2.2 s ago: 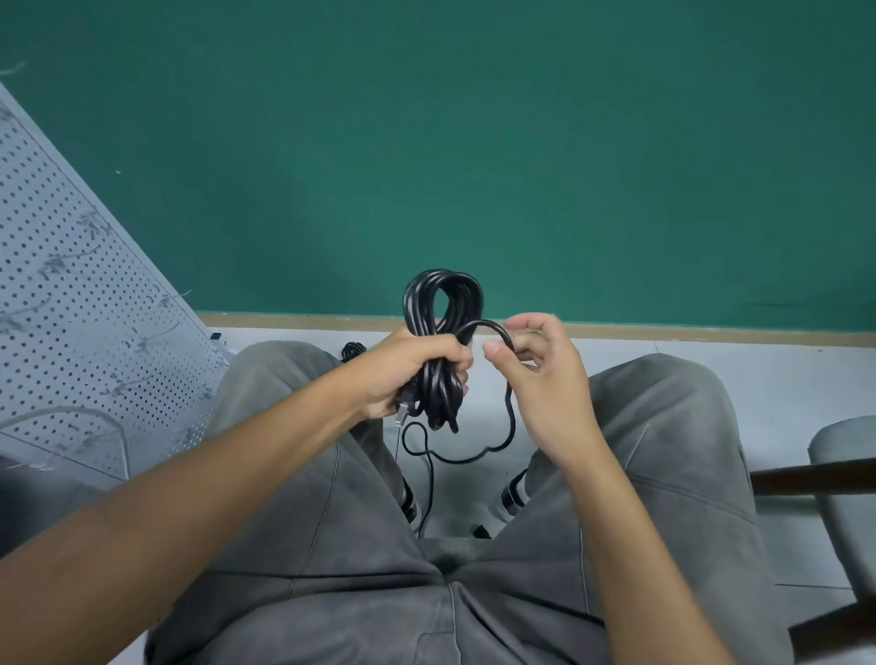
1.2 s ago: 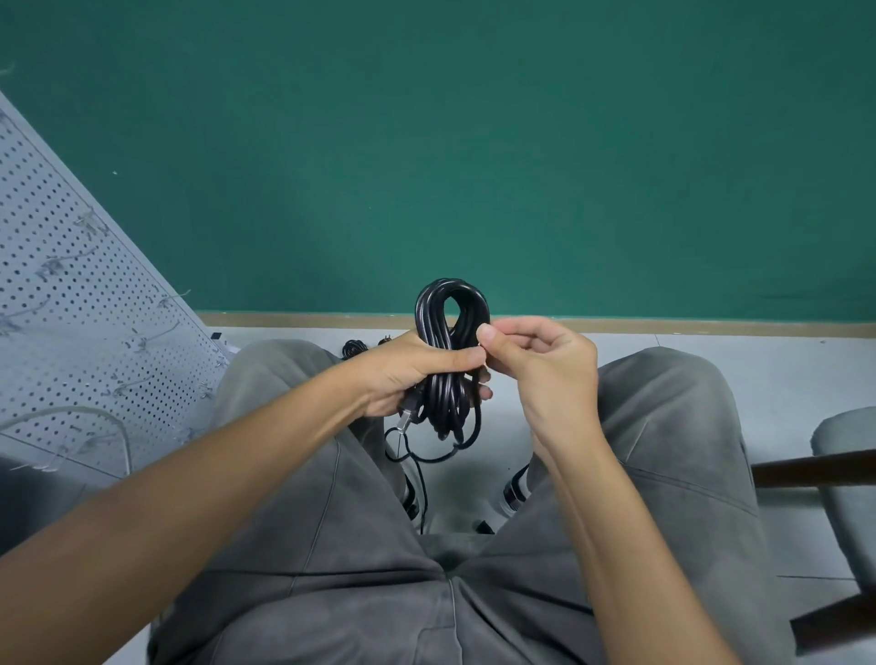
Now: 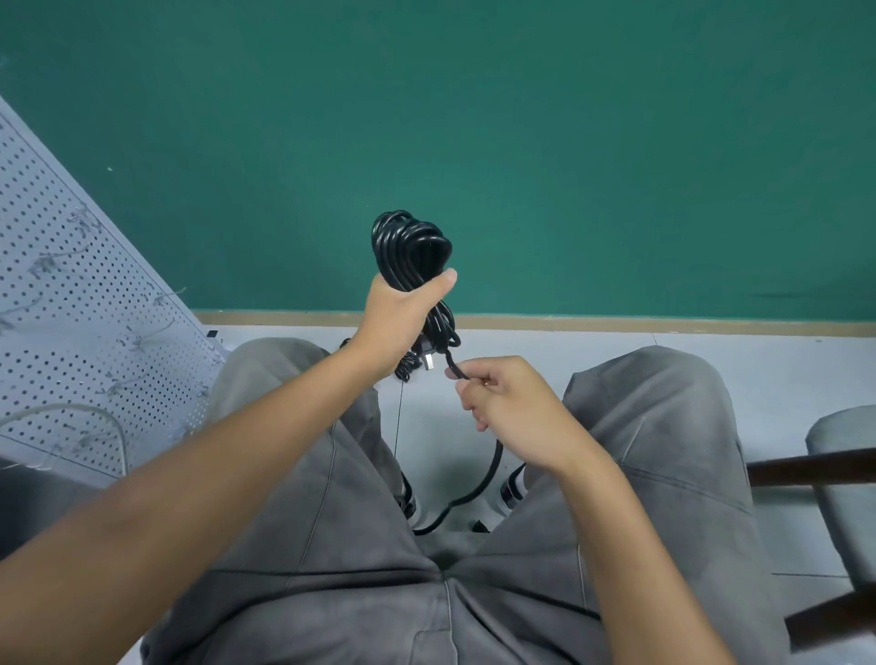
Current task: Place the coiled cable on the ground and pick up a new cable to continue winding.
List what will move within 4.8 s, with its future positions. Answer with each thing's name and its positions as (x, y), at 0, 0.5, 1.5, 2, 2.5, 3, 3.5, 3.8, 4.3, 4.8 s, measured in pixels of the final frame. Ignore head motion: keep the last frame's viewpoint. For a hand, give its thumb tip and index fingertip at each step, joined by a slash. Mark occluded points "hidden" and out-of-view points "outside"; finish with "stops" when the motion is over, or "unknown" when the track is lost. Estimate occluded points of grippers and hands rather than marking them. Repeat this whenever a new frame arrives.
long black power cable: (418, 288) (335, 325) (285, 371) (355, 374) (366, 375) (364, 374) (361, 378) (378, 388) (389, 396) (385, 414)
left hand: (455, 274)/(441, 287) (366, 299)/(356, 313) (304, 331)/(303, 351) (389, 340)/(387, 354) (380, 333)/(402, 356) (399, 356)/(393, 369) (398, 366)/(406, 369) (425, 379)/(433, 380) (433, 386)/(439, 376) (428, 409)/(421, 414)
right hand: (462, 381)/(461, 395) (448, 408)/(431, 400) (406, 444)/(404, 459) (414, 371)/(386, 384) (401, 325)/(396, 331) (412, 336)/(417, 339) (435, 342)/(418, 341) (392, 329)/(383, 328) (379, 335)/(396, 333) (332, 342)/(368, 365)

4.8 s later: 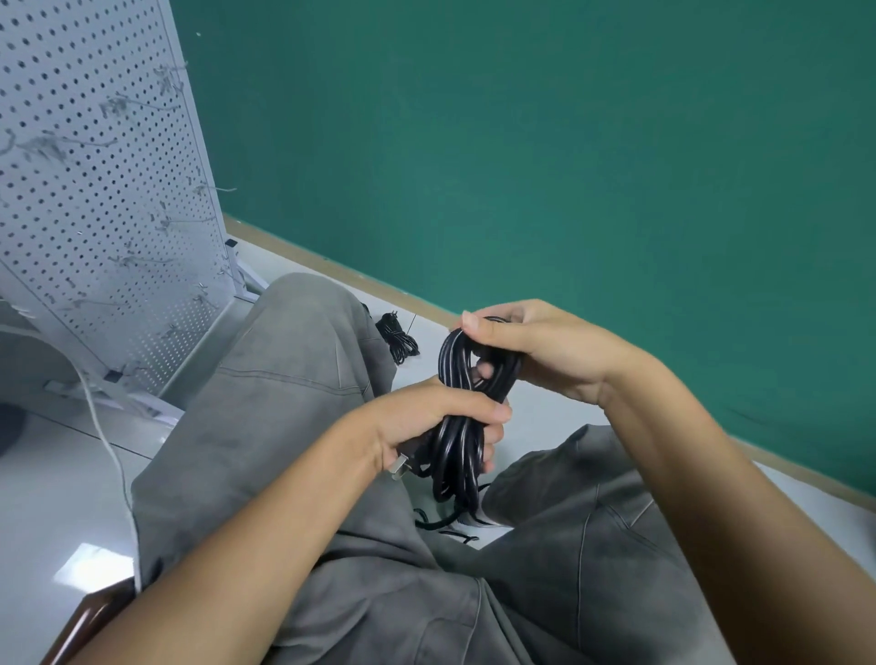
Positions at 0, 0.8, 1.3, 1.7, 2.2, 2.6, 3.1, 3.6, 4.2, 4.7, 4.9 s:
long black power cable: (465, 409) (491, 418) (485, 413) (471, 402) (394, 329) (385, 319) (439, 350) (461, 383) (445, 372) (436, 364) (427, 360)
left hand: (514, 421)/(497, 421) (540, 426)/(514, 394) (533, 420)/(543, 420) (515, 407)/(513, 400) (422, 308)/(414, 327) (412, 303)/(401, 321) (468, 346)/(447, 354) (508, 372)/(499, 377) (479, 373)/(470, 378) (463, 365)/(458, 372) (457, 354)/(453, 361)
right hand: (450, 322)/(450, 352) (464, 341)/(491, 363) (466, 320)/(485, 359) (452, 306)/(448, 330) (500, 383)/(430, 409) (450, 451)/(440, 448) (495, 403)/(485, 383) (490, 365)/(513, 370) (504, 398)/(504, 398) (502, 398)/(492, 384) (491, 418)/(495, 418)

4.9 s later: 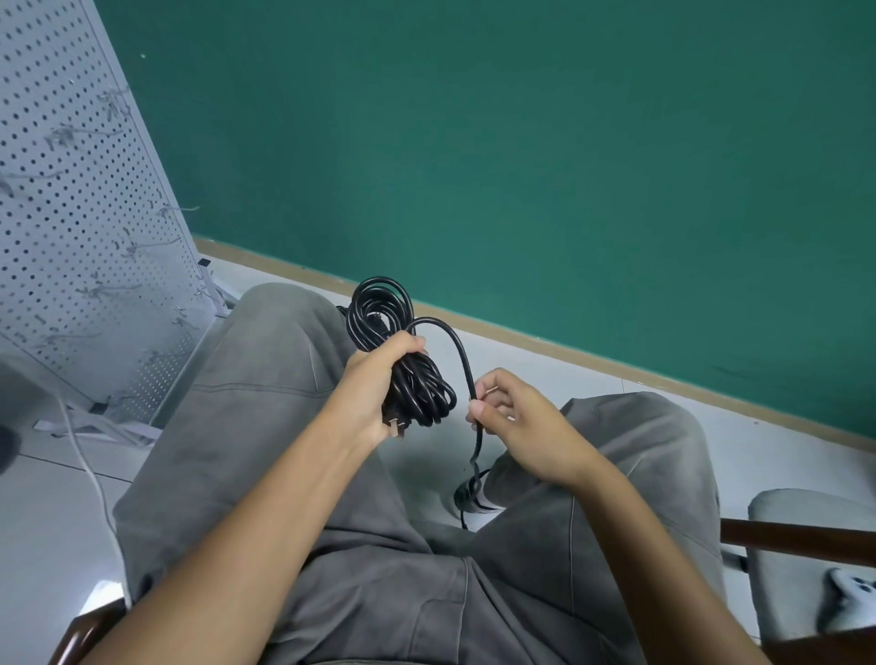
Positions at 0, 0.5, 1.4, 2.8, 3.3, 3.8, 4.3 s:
long black power cable: (400, 352) (429, 370) (422, 365) (430, 365) (439, 382) (420, 361) (434, 387)
left hand: (428, 343)/(425, 351) (466, 350)/(462, 368) (449, 365)/(452, 371) (464, 352)/(450, 364) (475, 377)/(477, 385) (461, 357)/(449, 364) (473, 373)/(456, 383)
right hand: (469, 402)/(472, 401) (474, 354)/(470, 348) (475, 348)/(460, 359) (460, 382)/(460, 368) (468, 378)/(474, 372) (498, 377)/(487, 365) (516, 308)/(495, 313)

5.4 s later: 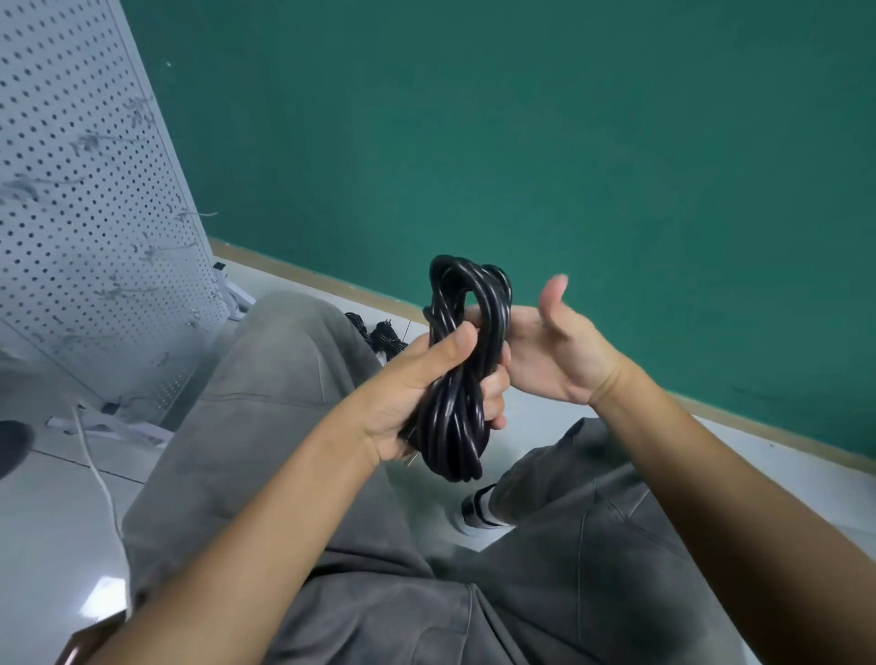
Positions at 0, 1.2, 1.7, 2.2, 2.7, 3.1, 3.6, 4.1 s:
long black power cable: (461, 367) (454, 372) (439, 370) (480, 433) (506, 457) (497, 413) (485, 394) (483, 392)
left hand: (493, 337)/(514, 367) (482, 334)/(476, 360) (465, 334)/(456, 353) (521, 421)/(501, 421) (553, 443)/(542, 450) (531, 391)/(533, 411) (513, 356)/(514, 380) (506, 345)/(502, 374)
right hand: (526, 283)/(446, 353) (467, 359)/(473, 370) (505, 376)/(509, 398) (499, 310)/(503, 391) (439, 276)/(466, 375) (518, 243)/(450, 347) (529, 259)/(458, 352) (524, 306)/(446, 360)

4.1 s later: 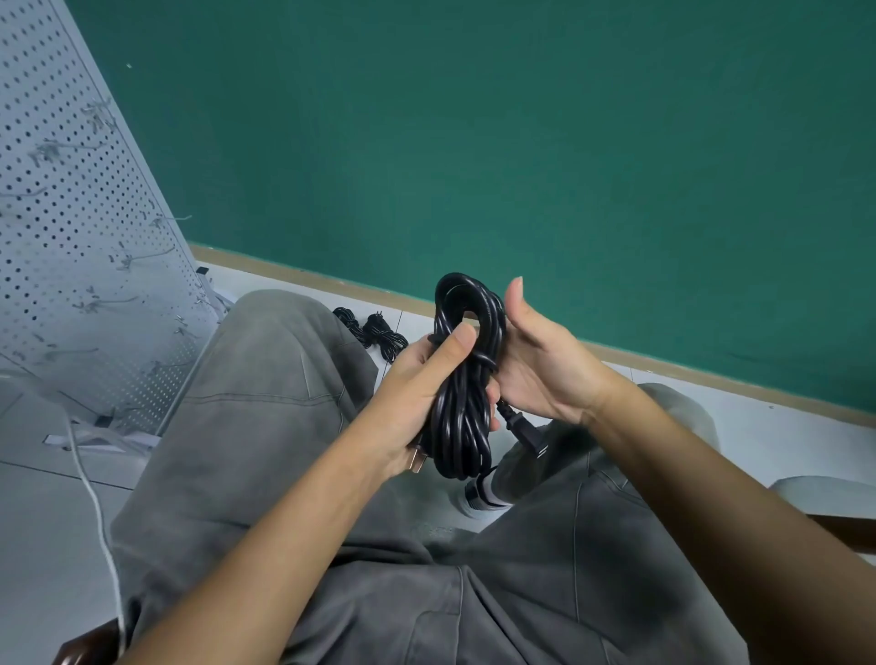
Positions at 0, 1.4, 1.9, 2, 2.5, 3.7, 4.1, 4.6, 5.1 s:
long black power cable: (463, 374) (457, 385) (450, 389) (455, 400) (456, 401) (446, 396) (456, 402) (461, 399) (470, 389)
left hand: (480, 324)/(483, 355) (470, 328)/(475, 351) (482, 344)/(460, 348) (486, 363)/(462, 360) (487, 357)/(462, 366) (480, 365)/(456, 356) (469, 352)/(463, 359) (450, 338)/(457, 351) (435, 327)/(461, 346)
right hand: (496, 283)/(425, 345) (467, 376)/(451, 363) (491, 396)/(484, 384) (497, 406)/(481, 411) (492, 390)/(489, 408) (534, 396)/(477, 399) (483, 373)/(472, 395) (480, 362)/(499, 423) (480, 351)/(505, 397)

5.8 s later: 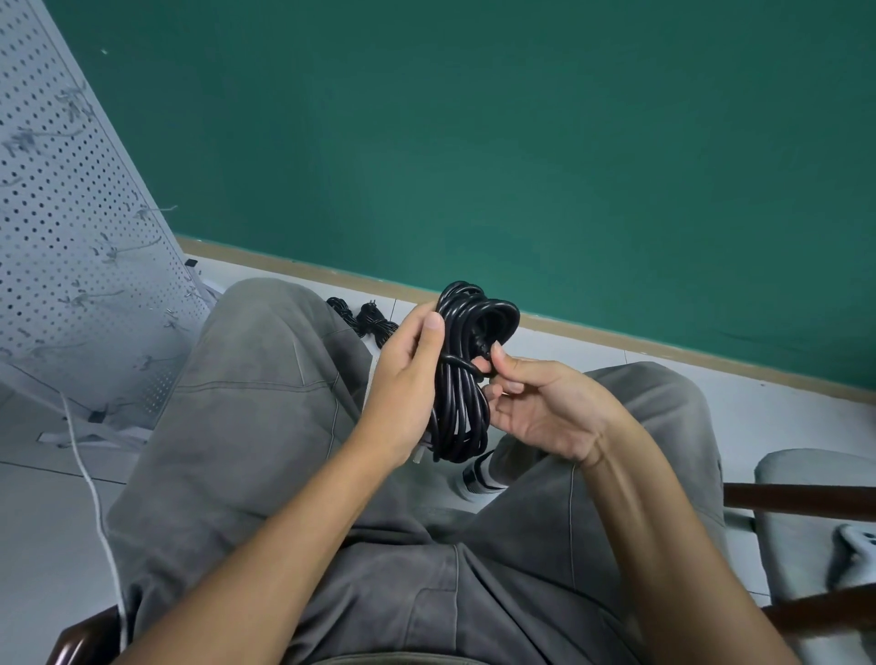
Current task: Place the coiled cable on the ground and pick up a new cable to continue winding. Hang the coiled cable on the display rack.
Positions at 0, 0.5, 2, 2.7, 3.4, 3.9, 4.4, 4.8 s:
long black power cable: (464, 370) (461, 377) (466, 398) (470, 422) (430, 273) (414, 251) (412, 268) (422, 279)
left hand: (435, 311)/(464, 305) (456, 314)/(466, 309) (473, 336)/(476, 322) (470, 325)/(485, 324) (420, 198)/(427, 202) (353, 250)/(347, 254) (376, 314)/(368, 324) (392, 314)/(365, 331)
right hand: (487, 349)/(473, 365) (480, 358)/(479, 374) (478, 312)/(475, 310) (494, 341)/(499, 344) (423, 231)/(429, 220) (391, 230)/(404, 222) (392, 260)/(400, 248) (406, 269)/(414, 258)

